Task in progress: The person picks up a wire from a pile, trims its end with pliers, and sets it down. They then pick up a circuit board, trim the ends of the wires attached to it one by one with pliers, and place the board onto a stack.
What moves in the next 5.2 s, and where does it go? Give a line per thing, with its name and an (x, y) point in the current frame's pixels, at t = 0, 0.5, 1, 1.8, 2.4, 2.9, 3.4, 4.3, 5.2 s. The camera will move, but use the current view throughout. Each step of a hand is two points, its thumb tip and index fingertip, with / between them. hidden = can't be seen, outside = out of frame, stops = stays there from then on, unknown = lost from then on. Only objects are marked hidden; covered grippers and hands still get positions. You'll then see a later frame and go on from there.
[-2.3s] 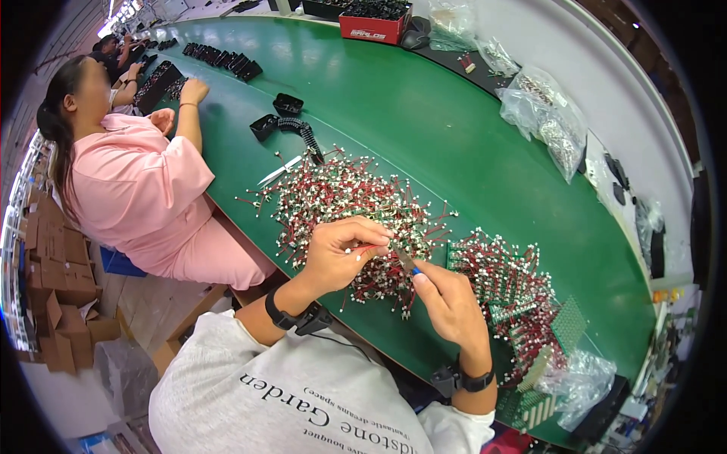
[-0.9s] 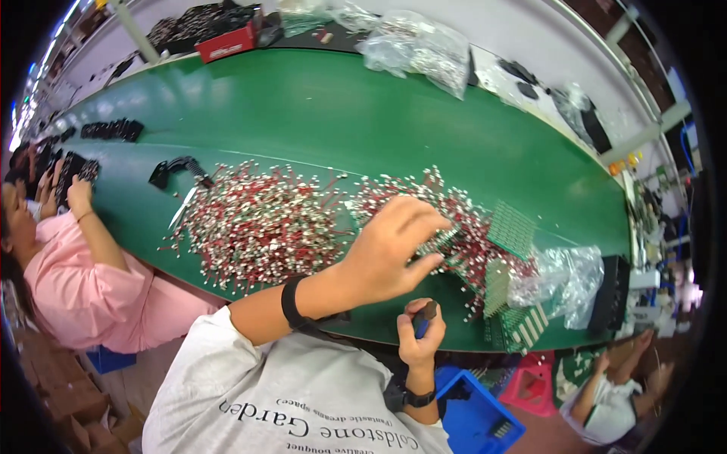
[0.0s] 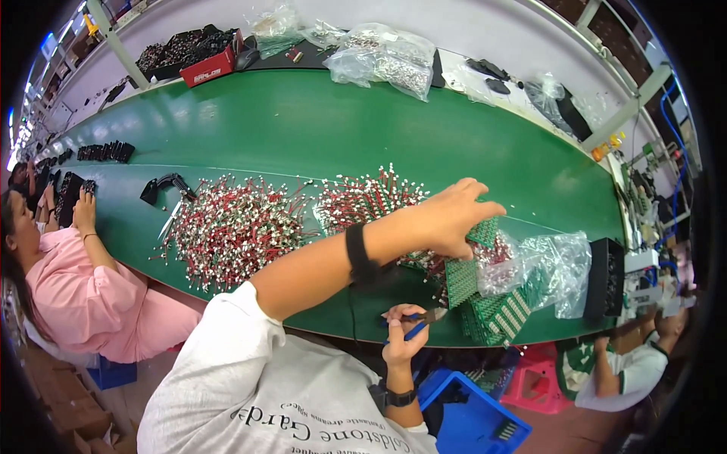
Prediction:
blue-handled cutting pliers: (420, 321) (422, 320) (420, 321) (403, 301) (354, 263) (332, 276) (332, 276) (337, 278) (339, 303)
green circuit board panel with red wires: (485, 230) (492, 224) (503, 179) (303, 246) (300, 257) (283, 257) (281, 258) (288, 263) (301, 269)
left hand: (470, 254)/(504, 213) (482, 246)/(507, 204) (510, 209)/(522, 137) (266, 205)/(325, 202) (253, 234)/(286, 223) (249, 224)/(288, 222) (247, 225)/(283, 221) (247, 241)/(282, 224) (272, 233)/(309, 236)
right hand: (394, 319)/(407, 311) (393, 318)/(406, 309) (393, 319)/(406, 308) (375, 306)/(385, 289) (319, 276)/(334, 258) (332, 279)/(329, 265) (334, 281)/(333, 276) (338, 280)/(346, 273) (349, 301)/(330, 309)

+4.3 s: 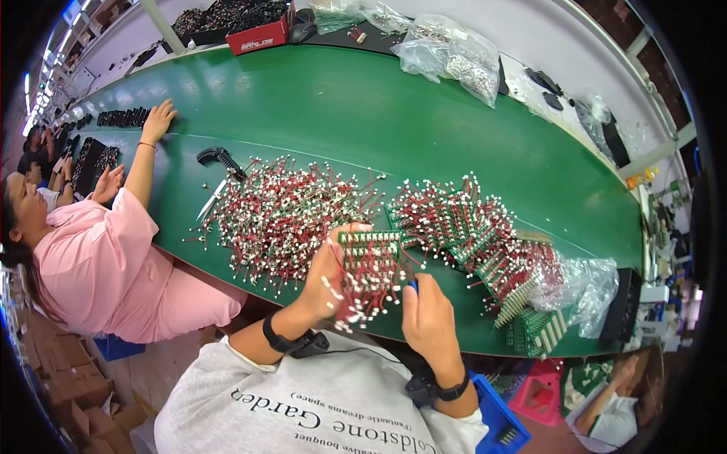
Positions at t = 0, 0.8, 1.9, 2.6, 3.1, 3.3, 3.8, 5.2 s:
blue-handled cutting pliers: (412, 284) (414, 310) (444, 287) (451, 308) (456, 323) (458, 330) (599, 316) (439, 302)
green circuit board panel with red wires: (369, 267) (373, 270) (366, 296) (375, 315) (368, 335) (365, 326) (360, 320) (377, 321)
left hand: (333, 243)/(365, 224) (349, 230)/(388, 237) (352, 267)/(382, 268) (366, 284)/(400, 288) (359, 306)/(394, 303) (347, 301)/(378, 299) (352, 296)/(371, 291) (352, 277)/(389, 296)
right hand: (414, 287)/(421, 279) (428, 311)/(400, 314) (435, 294)/(440, 286) (453, 310)/(462, 301) (450, 318)/(459, 316) (442, 325)/(452, 322) (595, 328)/(604, 323) (419, 320)/(418, 303)

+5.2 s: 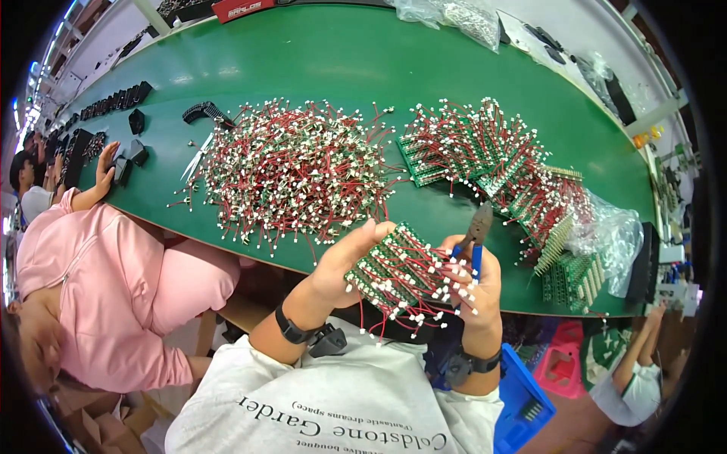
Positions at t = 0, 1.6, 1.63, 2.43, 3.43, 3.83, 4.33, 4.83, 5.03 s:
blue-handled cutting pliers: (474, 241) (459, 259) (458, 258) (467, 270) (463, 277) (459, 283) stops
green circuit board panel with red wires: (399, 271) (416, 249) (417, 247) (423, 251) (420, 249) (422, 252) (432, 255) (424, 250) (422, 245)
left hand: (364, 215)/(412, 236) (378, 224)/(395, 226) (380, 225)/(394, 225) (398, 206)/(413, 221) (392, 206)/(408, 215) (396, 209)/(412, 217) (414, 222)/(434, 231) (400, 208)/(421, 213) (384, 197)/(415, 211)
right hand: (451, 265)/(447, 246) (458, 270)/(469, 257) (456, 268)/(469, 254) (475, 276)/(464, 279) (474, 280)/(458, 267) (474, 282)/(451, 291) (475, 282)/(438, 295) (474, 286)/(445, 278) (469, 292)/(457, 275)

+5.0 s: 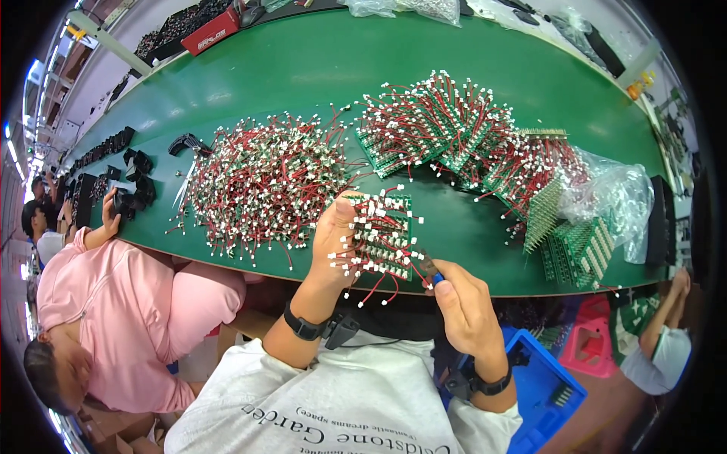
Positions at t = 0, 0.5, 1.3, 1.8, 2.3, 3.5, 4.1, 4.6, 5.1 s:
blue-handled cutting pliers: (435, 277) (436, 277) (415, 295) (470, 280) (471, 284) (477, 299) (460, 310) (463, 310) (467, 314)
green circuit board panel with red wires: (381, 236) (381, 235) (386, 234) (391, 226) (403, 224) (412, 226) stops
thin green board edge strip: hidden hidden hidden (489, 228) (471, 233) (494, 256) (470, 271) (475, 269) (480, 275)
small board pieces with red wires and white plugs: hidden hidden hidden (467, 258) (457, 261) (470, 286) (447, 305) stops
left hand: (334, 194)/(375, 203) (342, 198)/(367, 196) (357, 195)/(396, 203) (362, 186)/(377, 205) (380, 174)/(397, 193) (450, 272)/(458, 259) (441, 289)/(446, 288) (440, 281)/(451, 279) (446, 287)/(459, 276)
right hand: (444, 280)/(434, 263) (439, 282)/(438, 266) (431, 278)/(403, 300) (485, 279)/(455, 275) (481, 282)/(464, 287) (492, 303)/(462, 293) (471, 312)/(436, 306) (477, 310)/(444, 304) (479, 311)/(448, 303)

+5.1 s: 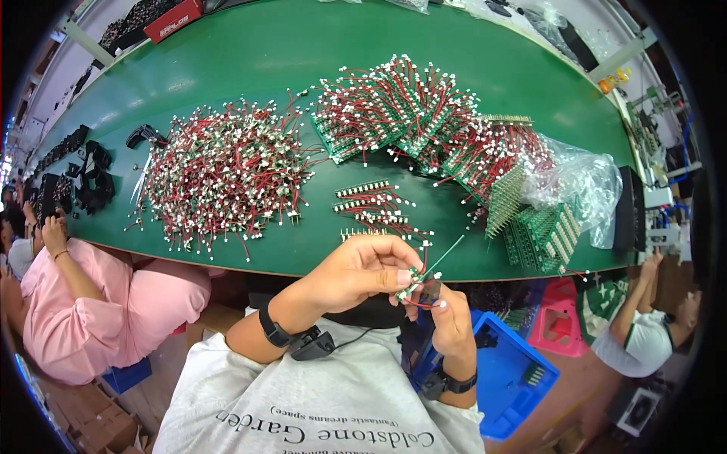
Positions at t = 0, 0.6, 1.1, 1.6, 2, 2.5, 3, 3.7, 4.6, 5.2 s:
blue-handled cutting pliers: (429, 300) (444, 300) (444, 311) (442, 313) (441, 317) (454, 321) (615, 248) (599, 290) (321, 277) (271, 263)
thin green board edge strip: (441, 260) (454, 266) (456, 281) (450, 288) (447, 293) (458, 298) (621, 224) hidden hidden hidden
small board pieces with red wires and white plugs: (410, 287) (414, 297) (419, 310) (417, 313) (419, 319) (417, 318) (378, 329) (267, 271) (215, 232) (226, 272)
left hand: (407, 273)/(420, 261) (411, 318)/(421, 279) (416, 302)/(423, 301) (415, 305)/(426, 309) (414, 311)/(425, 314) (412, 313)/(417, 312) (376, 333)/(378, 328) (271, 280)/(271, 266) (215, 238)/(221, 217) (231, 280)/(224, 263)
right hand: (441, 297)/(410, 289) (456, 302)/(425, 299) (456, 311)/(426, 308) (458, 315)/(426, 314) (457, 319)/(422, 316) (473, 321)/(436, 324) (616, 250)/(605, 256) (607, 295)/(607, 285) (298, 291)/(300, 250) (242, 278)/(245, 252)

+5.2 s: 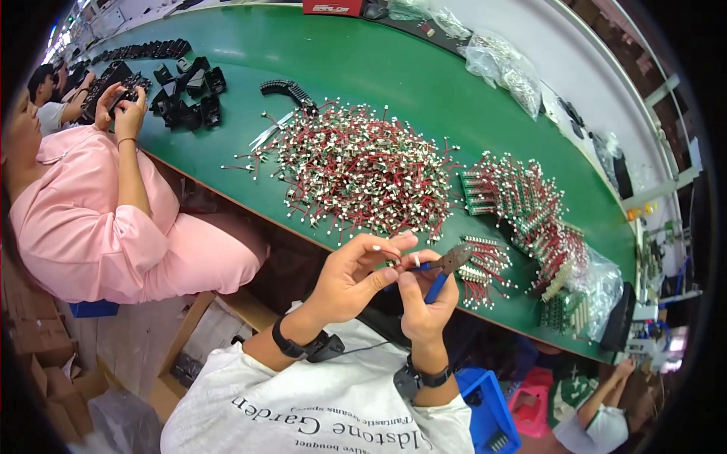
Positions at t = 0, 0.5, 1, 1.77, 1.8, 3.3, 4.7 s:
blue-handled cutting pliers: (442, 270) (473, 256) (484, 247) (470, 261) (470, 258) (466, 207) (494, 288)
small board pieces with red wires and white plugs: (390, 263) (412, 262) (438, 254) (453, 223) (453, 221) (392, 173) hidden
left hand: (396, 272)/(397, 255) (417, 276)/(414, 252) (440, 269)/(440, 246) (446, 231)/(454, 217) (446, 229)/(454, 216) (400, 176)/(398, 165) (475, 241)/(482, 229)
right hand: (403, 274)/(416, 253) (429, 259)/(443, 239) (449, 258)/(459, 236) (479, 264)/(466, 249) (479, 262)/(467, 247) (476, 201)/(448, 218) (474, 296)/(479, 280)

